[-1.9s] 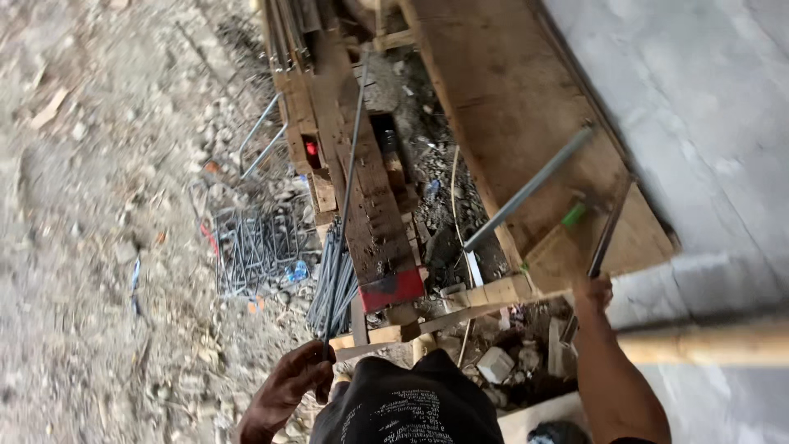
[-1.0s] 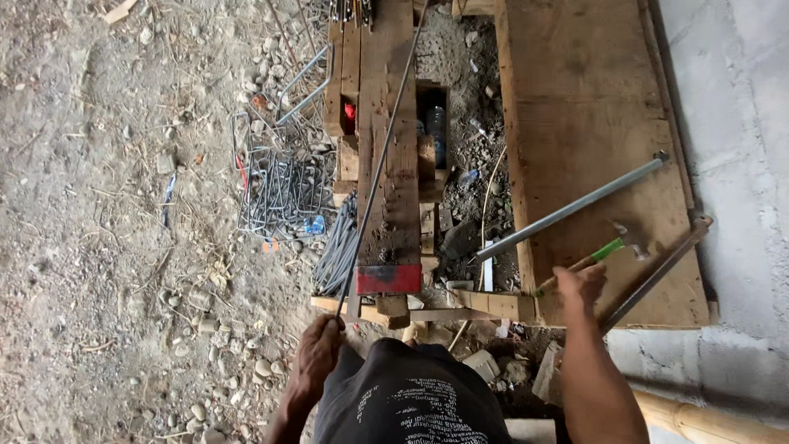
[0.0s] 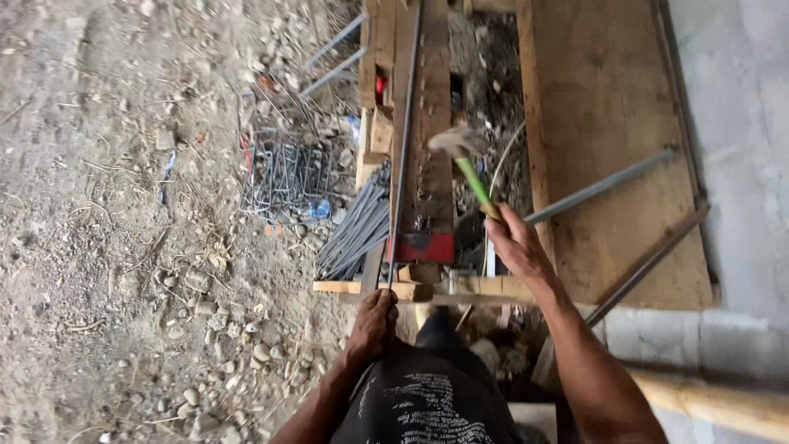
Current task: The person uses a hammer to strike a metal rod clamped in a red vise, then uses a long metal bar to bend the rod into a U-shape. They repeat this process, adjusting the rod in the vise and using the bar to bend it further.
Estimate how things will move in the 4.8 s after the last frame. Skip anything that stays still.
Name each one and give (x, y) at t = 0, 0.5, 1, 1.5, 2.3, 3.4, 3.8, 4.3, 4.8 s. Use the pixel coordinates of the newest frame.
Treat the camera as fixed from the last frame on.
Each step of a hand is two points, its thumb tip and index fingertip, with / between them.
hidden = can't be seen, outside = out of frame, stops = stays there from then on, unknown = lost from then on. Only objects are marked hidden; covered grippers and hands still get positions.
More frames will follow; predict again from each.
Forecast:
green-handled claw hammer: (475, 181) (475, 104) (491, 75) (462, 107) (461, 112) (456, 104) (445, 124) (454, 120) (535, 225)
thin steel rod: (404, 142) (406, 149) (404, 141) (406, 143) (401, 188) (390, 233) (387, 240) (392, 225) (440, 183)
left hand: (384, 284)/(394, 294) (394, 287)/(401, 295) (393, 288)/(398, 295) (403, 273)/(402, 274) (388, 334)/(390, 348) (381, 398)/(381, 406) (379, 407)/(378, 412) (386, 382)/(390, 390) (439, 298)/(449, 312)
right hand: (488, 219)/(482, 214) (491, 141)/(484, 158) (497, 117)/(489, 131) (474, 146)/(475, 155) (477, 136)/(485, 149) (477, 130)/(478, 140) (470, 129)/(475, 136) (473, 151)/(480, 166) (532, 255)/(531, 273)

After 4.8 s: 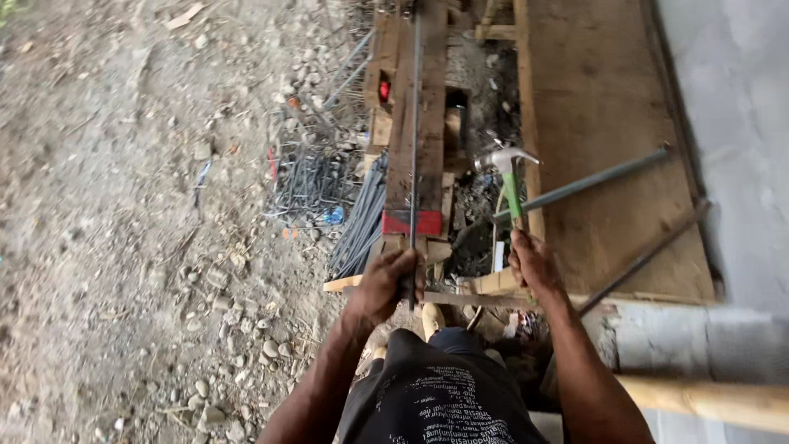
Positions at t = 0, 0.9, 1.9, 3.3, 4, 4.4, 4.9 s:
green-handled claw hammer: (513, 201) (497, 204) (465, 74) (431, 139) (460, 73) (460, 56) (443, 60)
thin steel rod: (414, 148) (401, 136) (404, 131) (404, 122) (401, 154) (398, 174) (393, 188)
left hand: (413, 253)/(423, 266) (389, 254)/(399, 257) (390, 263)/(401, 272) (397, 241)/(398, 244) (390, 283)/(393, 291) (388, 315)/(391, 325) (384, 339)/(385, 348)
right hand: (512, 231)/(512, 250) (503, 230)/(504, 250) (461, 115)/(465, 124) (455, 152)/(464, 151) (469, 117)/(472, 125) (465, 98)/(469, 104) (450, 103)/(455, 100)

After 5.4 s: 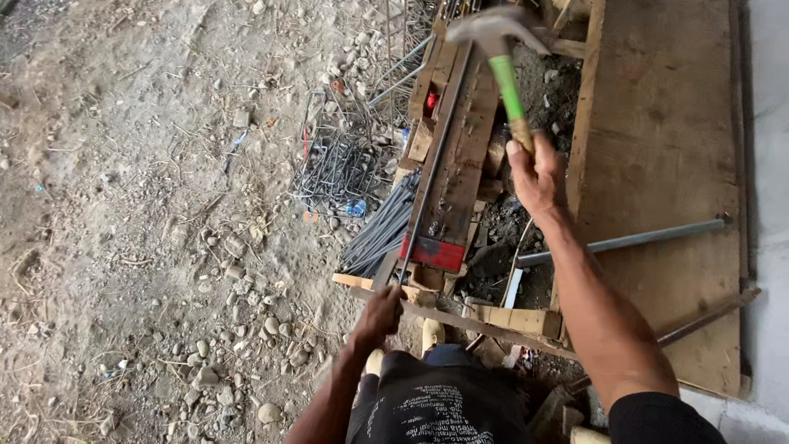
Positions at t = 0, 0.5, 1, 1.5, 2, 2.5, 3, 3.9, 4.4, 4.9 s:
green-handled claw hammer: (510, 96) (513, 136) (471, 184) (533, 245) (531, 315) (520, 261) (523, 129) (525, 171) (599, 274) (553, 156)
thin steel rod: (435, 166) (441, 148) (445, 143) (461, 136) (458, 144) (440, 155) (439, 155) (444, 143) (444, 146) (441, 156)
left hand: (398, 290)/(407, 301) (403, 264)/(413, 276) (404, 260)/(413, 273) (440, 214)/(446, 233) (447, 212)/(443, 232) (409, 264)/(408, 277) (407, 251)/(413, 266) (416, 255)/(421, 267) (415, 256)/(420, 266) (407, 269)/(414, 281)
right hand: (512, 145)/(512, 151) (508, 174)/(516, 182) (495, 195)/(505, 202) (528, 278)/(527, 299) (526, 347)/(521, 367) (520, 296)/(522, 316) (518, 178)/(520, 188) (519, 211)/(521, 229) (589, 302)/(577, 320) (536, 207)/(529, 223)

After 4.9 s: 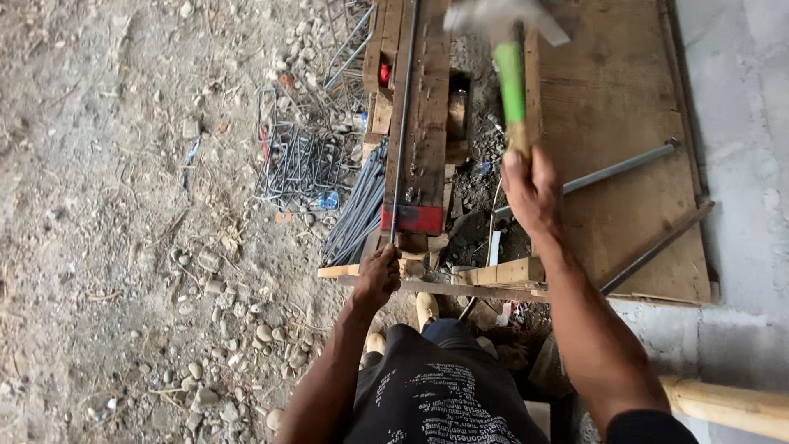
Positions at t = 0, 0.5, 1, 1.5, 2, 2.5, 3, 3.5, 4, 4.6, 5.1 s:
green-handled claw hammer: (513, 96) (445, 115) (545, 174) (601, 228) stops
long rusty bending bar: (645, 257) (645, 257) (645, 257) (645, 257) (647, 280) (574, 320) (561, 317) (555, 269) (541, 254) (542, 257) (558, 238)
thin steel rod: (404, 123) (404, 126) (405, 117) (413, 126) (401, 132) (424, 120) (429, 104) (426, 97) (429, 89) (428, 86) (424, 114)
left hand: (391, 242)/(399, 253) (389, 245)/(399, 256) (392, 250)/(399, 257) (405, 256)/(414, 254) (370, 304)/(378, 304) (403, 256)/(407, 266) (416, 241)/(421, 246) (414, 220)/(411, 221) (406, 216)/(410, 232) (412, 219)/(409, 229) (409, 253)/(404, 246)
right hand: (505, 150)/(501, 169) (456, 155)/(466, 166) (530, 216)/(536, 215) (591, 255)/(596, 265) (632, 276)/(632, 282) (549, 324)/(554, 336) (541, 325)/(545, 334) (540, 292)/(541, 302) (526, 277)/(530, 285) (527, 281)/(535, 292) (548, 267)/(550, 266)

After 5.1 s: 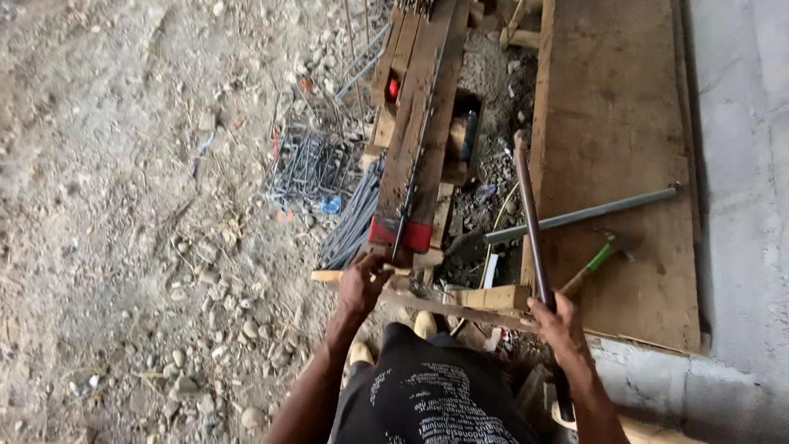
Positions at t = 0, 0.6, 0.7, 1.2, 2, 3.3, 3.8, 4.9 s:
long rusty bending bar: (542, 274) (534, 280) (533, 285) (527, 284) (520, 285) (519, 300) (526, 302) (453, 347)
left hand: (393, 270)/(389, 263) (399, 240)/(393, 233) (402, 245)/(391, 232) (401, 240)/(395, 237) (398, 237)/(394, 236) (375, 298)/(379, 299) (454, 284)/(461, 288) (456, 299)/(454, 317)
right hand: (531, 302)/(534, 300) (537, 321)/(541, 315) (540, 321)/(544, 312) (542, 302)/(547, 294) (531, 302)/(539, 290) (523, 311)/(541, 329) (527, 311)/(541, 327) (457, 364)/(472, 389)

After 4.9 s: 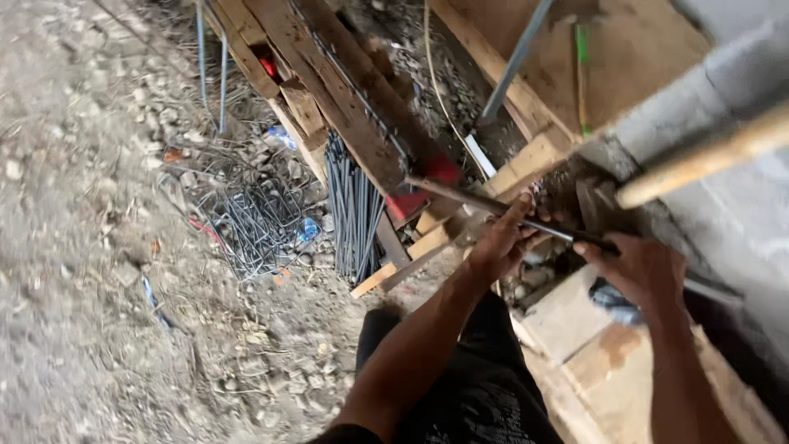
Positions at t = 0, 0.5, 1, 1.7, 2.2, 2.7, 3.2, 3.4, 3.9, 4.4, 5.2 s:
long rusty bending bar: (567, 236) (563, 268) (563, 276) (411, 333) (444, 317) (492, 300) (529, 293) (529, 286) (460, 234) (573, 255) (596, 133)
thin steel rod: (351, 84) (351, 84) (351, 84) (351, 84) (351, 84) (330, 58) (339, 61) (353, 54) (374, 124) (416, 158) outside
left hand: (524, 197)/(538, 213) (530, 221)/(529, 234) (538, 226)/(518, 246) (438, 291)/(418, 296) (424, 294)/(429, 296) (397, 181)/(382, 160) (404, 163)/(380, 179) (411, 157)/(389, 177) (492, 356)/(479, 351) (394, 169)/(389, 106) (389, 171)/(386, 176)
right hand: (576, 245)/(598, 252) (570, 278)/(601, 290) (560, 290)/(592, 313) (410, 363)/(414, 400) (433, 354)/(434, 378) (476, 319)/(488, 326) (526, 320)/(529, 341) (520, 312)/(522, 330) (456, 285)/(464, 287) (560, 367)/(549, 332) (608, 148)/(601, 176)

